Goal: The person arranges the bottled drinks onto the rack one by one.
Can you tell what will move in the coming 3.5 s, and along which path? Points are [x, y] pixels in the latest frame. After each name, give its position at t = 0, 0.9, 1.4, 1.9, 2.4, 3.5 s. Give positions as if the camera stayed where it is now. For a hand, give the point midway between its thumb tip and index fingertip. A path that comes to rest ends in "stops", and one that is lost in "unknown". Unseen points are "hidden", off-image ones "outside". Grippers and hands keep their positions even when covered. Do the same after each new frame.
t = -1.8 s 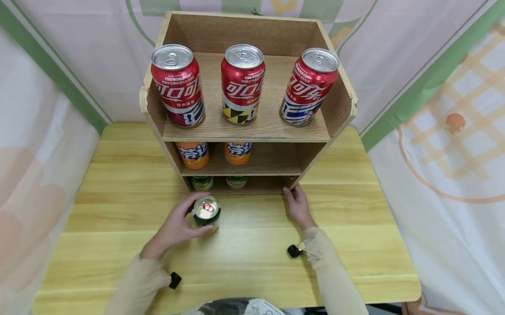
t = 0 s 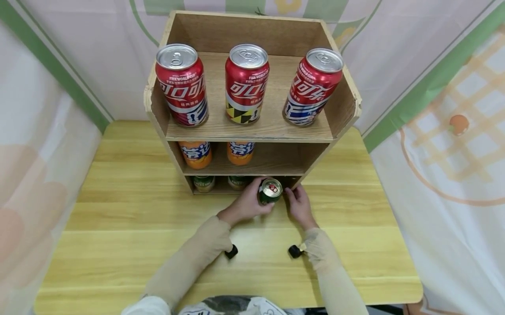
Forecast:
green drink can: [270, 192] [275, 185] [275, 183] stops
left hand: [282, 191] [287, 185] [288, 181] [287, 181] [286, 174] [287, 173]

